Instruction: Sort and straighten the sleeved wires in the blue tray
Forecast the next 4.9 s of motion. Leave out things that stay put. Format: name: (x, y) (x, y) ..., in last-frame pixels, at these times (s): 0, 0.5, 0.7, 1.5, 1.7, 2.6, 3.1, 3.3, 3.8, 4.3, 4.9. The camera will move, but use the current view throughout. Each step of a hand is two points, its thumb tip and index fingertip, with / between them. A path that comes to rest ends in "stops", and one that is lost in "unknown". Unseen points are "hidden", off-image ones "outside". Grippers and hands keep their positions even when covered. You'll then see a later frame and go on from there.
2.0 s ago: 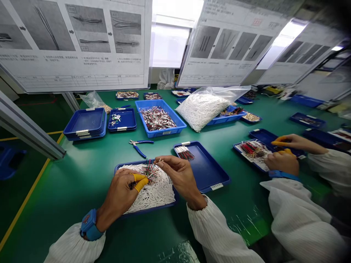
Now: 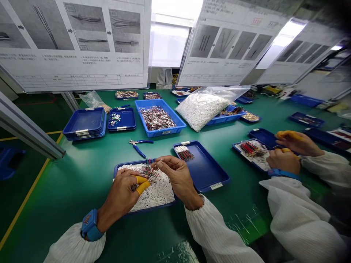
bundle of red and black wires: (135, 187) (135, 187) (134, 187) (130, 183) (132, 185) (130, 186) (128, 186) (128, 182) (127, 175) (126, 175) (124, 175)
sleeved wire assembly: (149, 170) (149, 170) (149, 171) (146, 170) (147, 169) (148, 168) (144, 172) (144, 174) (175, 153) (189, 149) (186, 150)
left hand: (147, 185)/(150, 184) (147, 184)/(150, 184) (147, 184)/(150, 184) (144, 177)/(146, 175) (148, 181)/(150, 177) (146, 178)/(146, 173) (135, 176)/(137, 184) (135, 177)/(134, 189) (132, 172)/(132, 172) (129, 172)/(130, 174) (131, 168)/(133, 166)
right hand: (156, 163)/(156, 161) (158, 162)/(156, 159) (156, 164)/(154, 161) (147, 174)/(146, 167) (147, 173)/(150, 176) (148, 169)/(150, 173) (152, 170)/(148, 162) (152, 168)/(146, 166) (175, 152)/(172, 152) (194, 149)/(191, 151) (182, 149)/(180, 149)

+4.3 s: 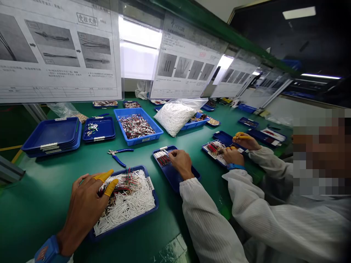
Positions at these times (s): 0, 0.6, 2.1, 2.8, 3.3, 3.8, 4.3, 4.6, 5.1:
bundle of red and black wires: (103, 190) (101, 190) (105, 195) (102, 196) (104, 197) (108, 200) (101, 194) stops
sleeved wire assembly: hidden hidden (130, 172) (123, 174) (125, 177) (128, 180) (122, 176) (122, 176) (125, 175)
small white sleeves: hidden hidden hidden hidden hidden hidden hidden (126, 200) (137, 170)
left hand: (107, 186)/(108, 187) (109, 181)/(111, 178) (120, 187)/(123, 183) (119, 186)/(121, 182) (121, 188)/(123, 183) (123, 190)/(125, 187) (114, 185)/(117, 183) (115, 185)/(117, 181) (118, 185)/(120, 181)
right hand: (170, 154)/(169, 156) (159, 155)/(158, 155) (136, 161)/(137, 164) (130, 169)/(131, 173) (131, 167)/(133, 172) (133, 164)/(134, 169) (131, 209)/(136, 204) (126, 200)/(126, 204) (136, 167)/(135, 169)

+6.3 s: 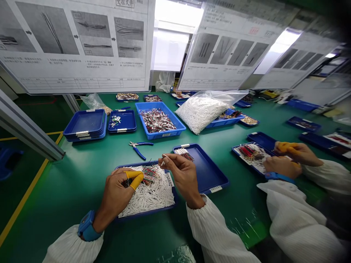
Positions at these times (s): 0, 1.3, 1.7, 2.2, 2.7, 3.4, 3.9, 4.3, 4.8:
sleeved wire assembly: (149, 169) (151, 170) (152, 172) (152, 174) (151, 173) (148, 173) (147, 173) (147, 171) (144, 176)
left hand: (141, 177)/(142, 174) (144, 180)/(146, 177) (145, 182)/(147, 178) (146, 182)/(147, 179) (144, 182)/(147, 178) (145, 180)/(147, 178) (145, 180)/(147, 177) (144, 180)/(144, 174) (132, 180)/(135, 190)
right hand: (164, 158)/(162, 155) (161, 159)/(160, 158) (164, 157)/(162, 155) (162, 159)/(159, 158) (164, 157)/(161, 155) (146, 173)/(148, 177) (148, 172)/(145, 169) (145, 172)/(148, 182) (153, 170)/(147, 163)

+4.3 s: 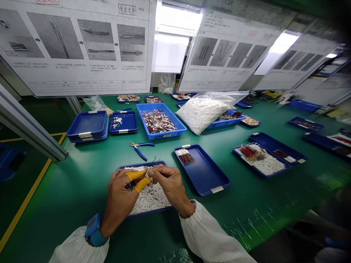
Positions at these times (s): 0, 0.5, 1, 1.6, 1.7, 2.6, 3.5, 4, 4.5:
bundle of red and black wires: (131, 186) (129, 180) (128, 175) (127, 177) (126, 176) (129, 179) (129, 182) (124, 180) (128, 183)
sleeved wire assembly: (149, 171) (145, 176) (189, 151) (186, 153) hidden hidden hidden hidden hidden
left hand: (146, 179)/(146, 173) (134, 180)/(137, 189) (134, 173)/(130, 179) (131, 173)/(133, 174) (130, 173)/(133, 173) (136, 175)/(138, 174) (142, 176)/(143, 169) (141, 172)/(141, 168) (144, 177)/(146, 175)
right hand: (147, 171)/(150, 182) (154, 170)/(149, 163) (191, 150)/(189, 150) (181, 154)/(181, 152) (174, 156)/(172, 154) (160, 164)/(151, 164) (160, 163)/(153, 165) (155, 161)/(155, 167) (154, 163)/(154, 169)

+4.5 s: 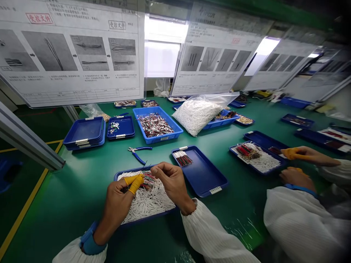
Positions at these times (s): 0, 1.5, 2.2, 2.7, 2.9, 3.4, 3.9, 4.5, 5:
small white sleeves: hidden hidden (161, 163) (156, 165) (155, 166) (150, 170) (161, 161) (157, 165) (156, 166)
left hand: (141, 183)/(144, 180) (132, 179)/(136, 179) (137, 179)/(138, 177) (137, 181)/(139, 177) (137, 181)/(139, 177) (136, 179)/(139, 176) (141, 183)/(142, 182) stops
right hand: (151, 168)/(151, 173) (147, 194)/(145, 198) (159, 162)/(157, 163) (156, 164)/(153, 164) (155, 165)/(152, 166) (150, 170)/(147, 171) (160, 162)/(159, 161) (156, 164)/(154, 163) (156, 164)/(153, 163)

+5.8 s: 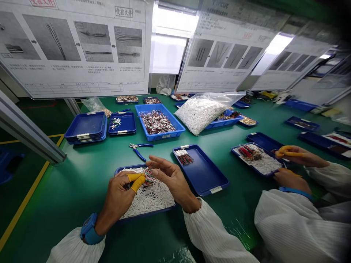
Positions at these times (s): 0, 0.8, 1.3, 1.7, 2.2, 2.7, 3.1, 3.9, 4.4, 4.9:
bundle of red and black wires: (128, 186) (129, 187) (126, 186) (127, 188) (127, 189) (127, 183) (127, 179) (128, 179) (122, 180) (126, 179)
sleeved wire assembly: (148, 172) (149, 175) (148, 167) (148, 171) (143, 174) (144, 178) (175, 156) (187, 151) hidden hidden
left hand: (141, 180)/(145, 177) (144, 181)/(146, 176) (141, 178)/(142, 174) (142, 180)/(145, 176) (137, 180)/(142, 179) (130, 183)/(133, 191) (132, 176)/(131, 177) (130, 177)/(127, 184) (130, 172)/(128, 179) (129, 174)/(127, 182)
right hand: (152, 170)/(149, 157) (148, 172)/(150, 176) (151, 167)/(152, 173) (147, 173)/(147, 175) (145, 175)/(145, 169) (151, 171)/(146, 174) (174, 156)/(171, 158) (194, 154)/(187, 152) (161, 168)/(158, 168) (156, 167)/(153, 169)

